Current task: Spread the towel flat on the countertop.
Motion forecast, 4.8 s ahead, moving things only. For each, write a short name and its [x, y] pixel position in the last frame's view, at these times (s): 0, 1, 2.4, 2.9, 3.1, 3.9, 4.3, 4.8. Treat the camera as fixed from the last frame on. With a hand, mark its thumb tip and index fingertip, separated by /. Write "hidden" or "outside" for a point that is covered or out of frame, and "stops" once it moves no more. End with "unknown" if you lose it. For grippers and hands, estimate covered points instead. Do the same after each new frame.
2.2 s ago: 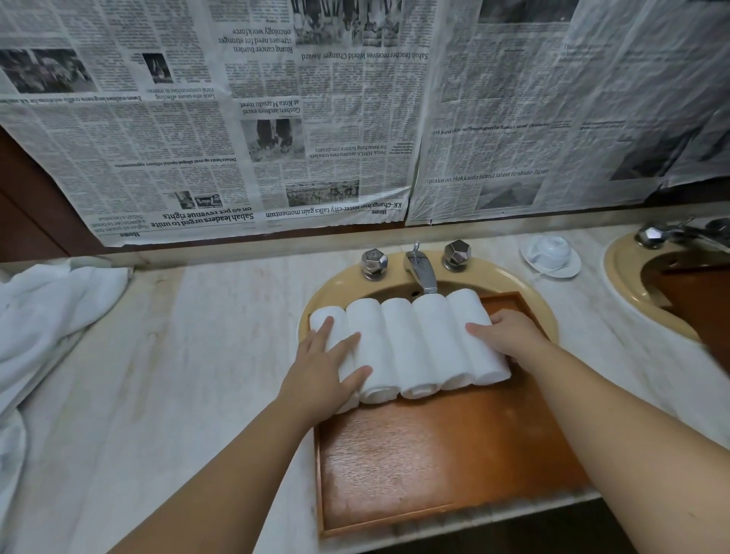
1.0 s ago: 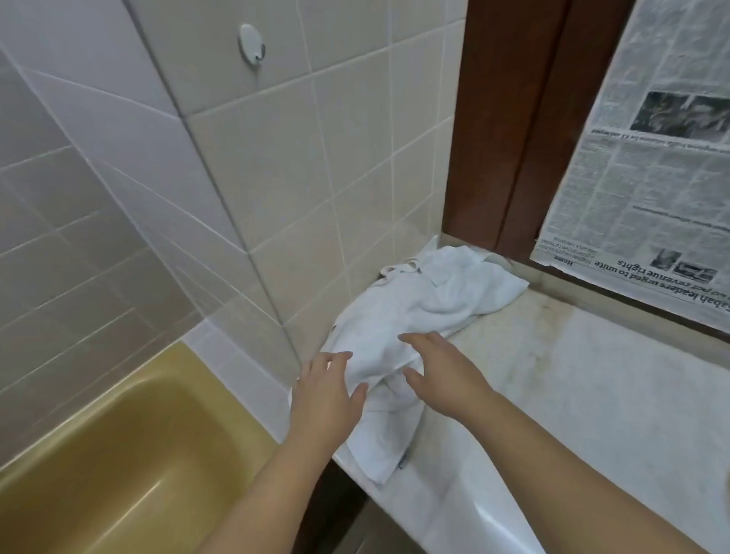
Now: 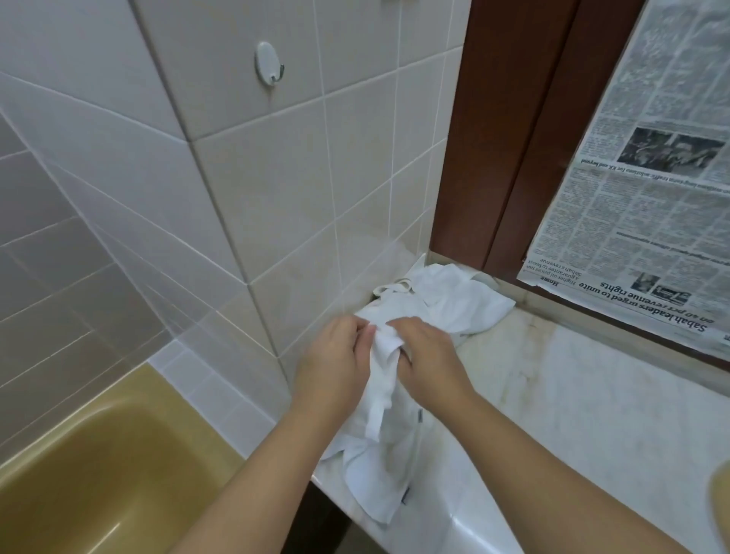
white hand towel: [386, 371] outside hidden outside outside outside outside [568, 536]

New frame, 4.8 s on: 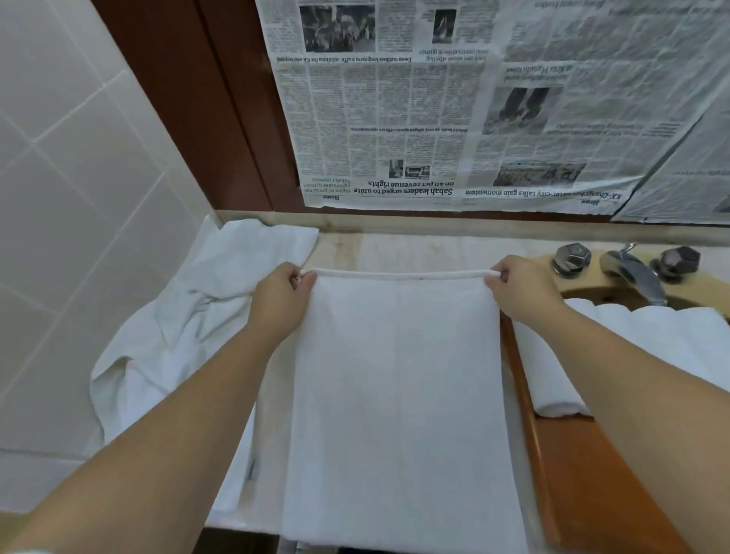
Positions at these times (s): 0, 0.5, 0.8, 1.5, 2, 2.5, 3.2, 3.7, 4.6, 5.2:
white hand towel: [399, 411] [394, 368] [397, 341] [407, 335] [393, 349] [384, 347] [358, 332] [364, 336] [381, 341] [378, 338]
left hand: [309, 272]/[303, 284] [329, 257]/[322, 267] [332, 240]/[323, 247] [359, 249]/[344, 257] [501, 351]/[461, 355] [455, 333]/[455, 356] [319, 320]/[329, 340] [327, 332]/[332, 354] [337, 346]/[339, 366] [336, 347]/[340, 367]
right hand: [493, 273]/[494, 278] [468, 269]/[472, 268] [461, 245]/[469, 255] [458, 244]/[468, 251] [469, 248]/[473, 250] [452, 234]/[454, 234] [351, 238]/[352, 238] [346, 250]/[361, 254] [382, 240]/[384, 243] [369, 238]/[373, 241]

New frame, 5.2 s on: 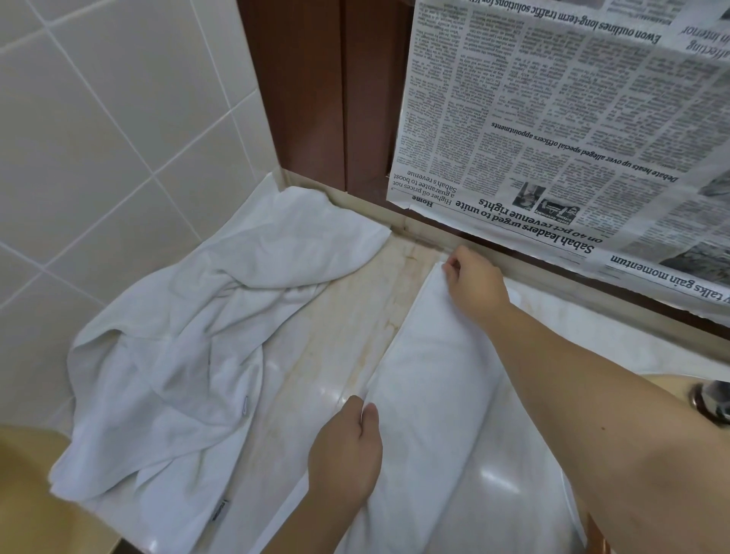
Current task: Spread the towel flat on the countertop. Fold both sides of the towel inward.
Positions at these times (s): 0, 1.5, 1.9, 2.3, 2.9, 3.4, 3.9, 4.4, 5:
white hand towel: [420, 406] [381, 469] [376, 474] [376, 463] [389, 441] [379, 455] [392, 442] [397, 457] [409, 446]
left hand: [364, 403]/[361, 433] outside outside outside outside/[342, 520] outside/[349, 496] outside/[352, 494] [364, 551]/[363, 491] outside/[385, 474]
right hand: [449, 264]/[453, 270] [442, 293]/[445, 285] [435, 297]/[435, 296] [433, 290]/[443, 283] [425, 302]/[436, 282] [382, 455]/[366, 403] [420, 309]/[432, 275] [380, 388]/[402, 334] [396, 374]/[422, 334]

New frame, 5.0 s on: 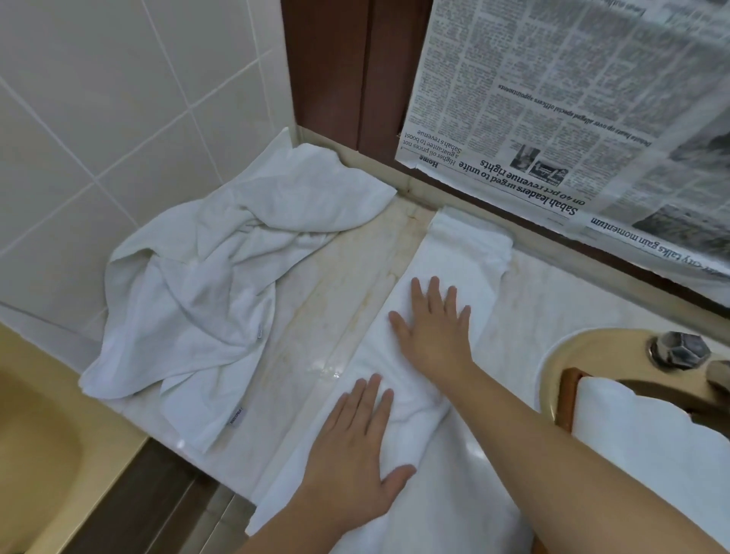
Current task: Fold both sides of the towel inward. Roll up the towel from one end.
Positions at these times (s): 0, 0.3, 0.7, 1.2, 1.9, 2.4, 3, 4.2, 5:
white hand towel: [405, 371] [406, 368] [410, 365] [410, 381] [415, 378] [417, 373] [421, 378] [416, 412] [422, 397]
left hand: [411, 467]/[382, 394] [412, 486]/[398, 433] [408, 457]/[395, 443] [388, 510]/[384, 424] [402, 493]/[368, 415] [411, 520]/[369, 415] [387, 503]/[372, 422] [318, 503]/[337, 494] [318, 504]/[333, 472]
right hand: [396, 312]/[421, 280] [407, 302]/[432, 271] [428, 295]/[449, 269] [414, 332]/[431, 298] [373, 399]/[375, 358] [431, 271]/[460, 247] [388, 436]/[407, 387] outside outside/[410, 542]

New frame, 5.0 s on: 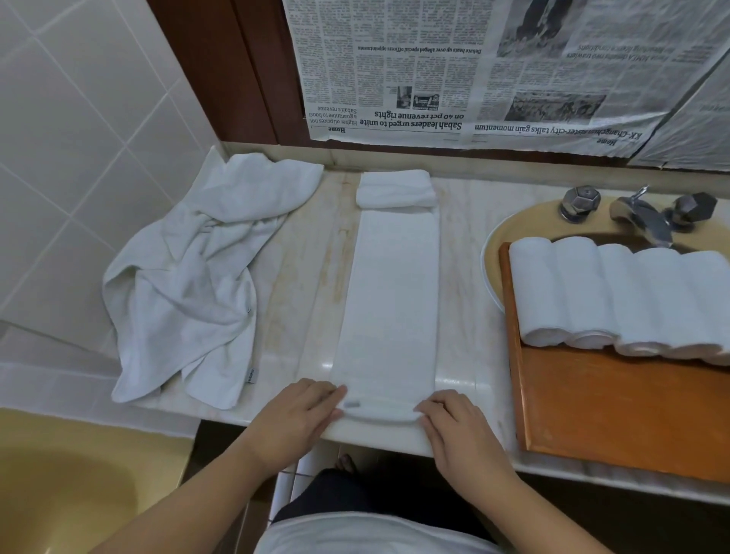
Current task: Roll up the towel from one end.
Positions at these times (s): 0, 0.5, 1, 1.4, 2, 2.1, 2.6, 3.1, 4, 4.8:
white hand towel: [390, 303] [390, 294] [389, 286] [390, 283] [390, 278] [389, 280] [388, 287] [386, 283] stops
left hand: [338, 409]/[343, 385] [338, 391]/[342, 385] [338, 367]/[351, 357] [340, 370]/[354, 362] [342, 340]/[356, 342] [342, 342]/[353, 341] [345, 393]/[358, 373] [350, 346]/[362, 342] [353, 335]/[366, 329] [352, 330]/[362, 327]
right hand: [426, 422]/[419, 411] [430, 414]/[417, 395] [429, 389]/[418, 377] [436, 396]/[419, 373] [431, 364]/[419, 352] [431, 360]/[416, 355] [425, 398]/[417, 377] [426, 357]/[415, 355] [422, 346]/[414, 340] [424, 341]/[418, 334]

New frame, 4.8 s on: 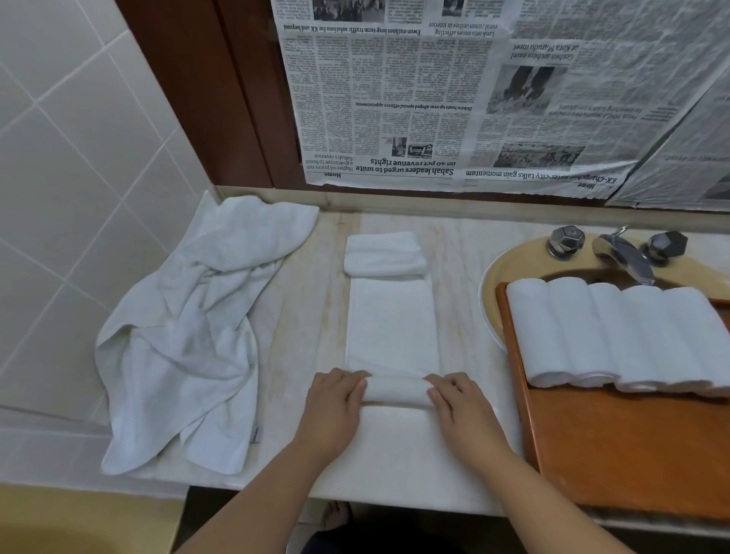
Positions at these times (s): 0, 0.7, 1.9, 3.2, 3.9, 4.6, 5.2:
white hand towel: [390, 329] [390, 333] [392, 326] [392, 327] [388, 331] [387, 352] [384, 361]
left hand: [361, 380]/[369, 375] [363, 397]/[364, 378] [357, 355]/[365, 356] [362, 356]/[358, 350] [356, 338]/[352, 344] [417, 403]/[396, 371] [417, 385]/[401, 375]
right hand: [434, 388]/[425, 379] [431, 398]/[426, 383] [433, 366]/[425, 364] [431, 368]/[429, 362] [426, 340]/[432, 345] [435, 363]/[443, 370] [380, 330]/[380, 318]

